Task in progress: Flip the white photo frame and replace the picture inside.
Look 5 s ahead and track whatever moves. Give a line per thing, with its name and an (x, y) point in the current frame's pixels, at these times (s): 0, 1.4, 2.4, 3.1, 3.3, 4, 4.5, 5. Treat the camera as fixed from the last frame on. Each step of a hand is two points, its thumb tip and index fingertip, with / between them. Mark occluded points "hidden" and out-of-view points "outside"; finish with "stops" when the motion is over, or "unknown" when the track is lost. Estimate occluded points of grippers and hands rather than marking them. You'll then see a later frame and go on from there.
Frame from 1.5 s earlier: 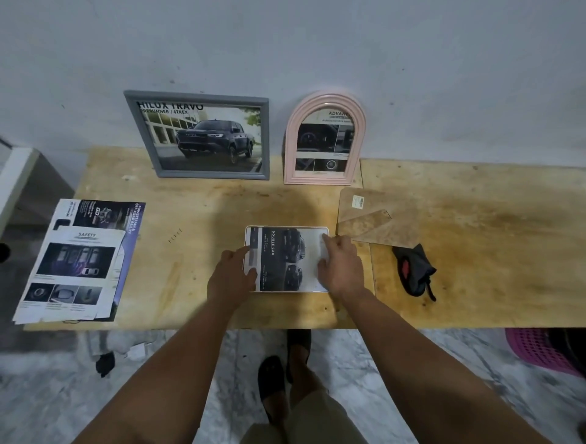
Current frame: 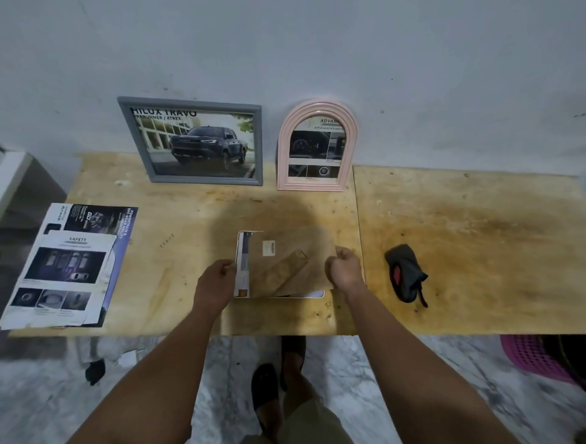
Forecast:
white photo frame: (279, 265) (279, 265) (279, 265) (279, 265) (279, 265) (279, 264) (290, 242) (282, 247)
brown frame backing board: (291, 262) (277, 263) (278, 264) (278, 264) (278, 265) (280, 265) (292, 240) hidden
left hand: (231, 265)/(233, 262) (267, 282)/(262, 253) (266, 286)/(260, 258) (255, 279)/(260, 258) (256, 279)/(259, 260) (269, 301)/(258, 269) (272, 267)/(265, 248) (253, 246)/(263, 259)
right hand: (333, 265)/(326, 255) (289, 272)/(293, 247) (287, 275)/(294, 248) (288, 276)/(293, 250) (288, 276)/(291, 249) (337, 280)/(330, 283) (342, 251)/(332, 257) (323, 244)/(312, 256)

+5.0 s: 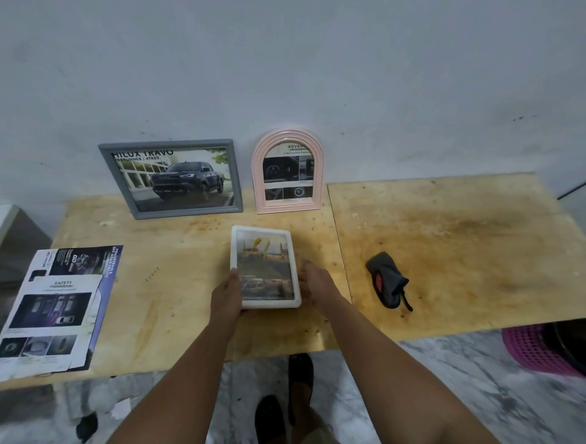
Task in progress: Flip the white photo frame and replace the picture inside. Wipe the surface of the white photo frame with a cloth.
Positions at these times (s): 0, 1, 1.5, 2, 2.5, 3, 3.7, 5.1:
dark cloth: (387, 279) (367, 279) (322, 273) (286, 275) (242, 253) (251, 255) (246, 250) (239, 248)
left hand: (235, 269)/(246, 281) (236, 295)/(227, 296) (229, 299)/(218, 290) (243, 303)/(222, 276) (249, 317)/(226, 277) stops
right hand: (302, 260)/(293, 273) (357, 270)/(367, 270) (317, 270)/(319, 259) (285, 269)/(281, 268) (245, 256)/(243, 252) (256, 249)/(251, 242) (253, 247)/(246, 244) (246, 250)/(241, 245)

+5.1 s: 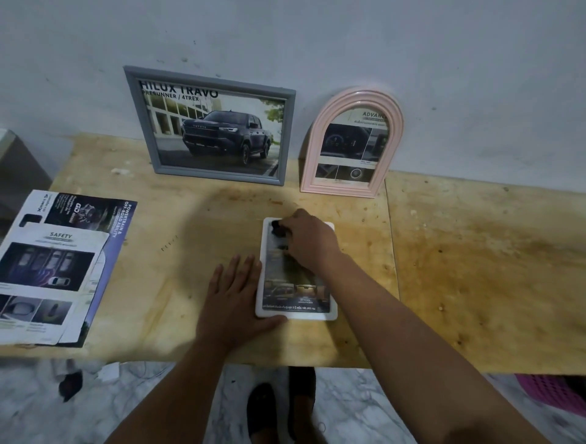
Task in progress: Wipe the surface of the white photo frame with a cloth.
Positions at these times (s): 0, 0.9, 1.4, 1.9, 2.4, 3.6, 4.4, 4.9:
dark cloth: (280, 230) (290, 239) (279, 302) (303, 241) (294, 276) (304, 294) (311, 265) (309, 241)
right hand: (289, 234)/(281, 226) (292, 256)/(283, 237) (289, 310)/(274, 300) (310, 261)/(301, 239) (287, 312)/(289, 278) (314, 295)/(308, 286) (309, 291)/(310, 256) (316, 251)/(312, 233)

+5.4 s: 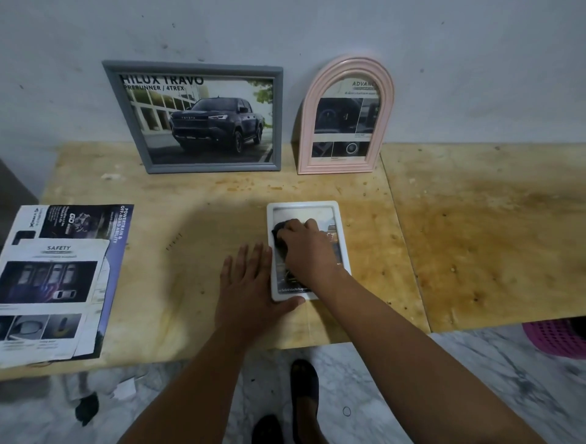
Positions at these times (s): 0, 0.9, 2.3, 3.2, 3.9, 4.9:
white photo frame: (308, 251) (308, 251) (308, 251) (308, 251) (308, 251) (328, 271)
dark cloth: (282, 236) (297, 229) (309, 211) (305, 286) (434, 260) (440, 262)
left hand: (300, 297)/(267, 248) (301, 297)/(266, 247) (300, 298)/(267, 248) (299, 300)/(265, 256) (306, 297)/(264, 247) (299, 271)/(305, 275)
right hand: (290, 243)/(280, 231) (305, 246)/(293, 225) (317, 217)/(311, 214) (308, 274)/(291, 270) (448, 268)/(449, 257) (375, 270)/(363, 266)

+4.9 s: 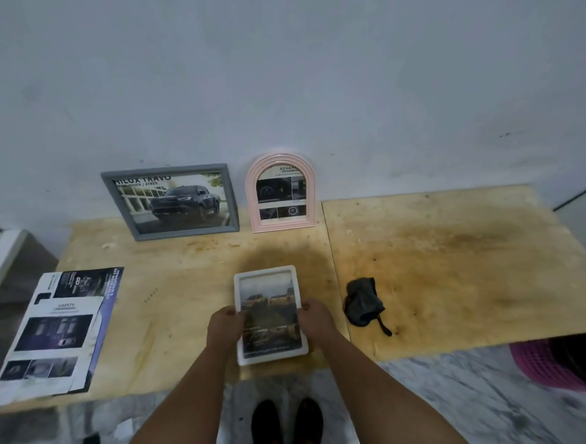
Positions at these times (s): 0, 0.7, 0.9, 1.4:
white photo frame: (270, 314) (358, 212) (362, 202) (365, 189)
left hand: (241, 315)/(245, 319) (337, 217)/(332, 209) (351, 208)/(342, 196) (361, 197)/(342, 188)
right hand: (300, 312)/(294, 309) (394, 217)/(390, 213) (395, 206)/(391, 202) (391, 198)/(392, 186)

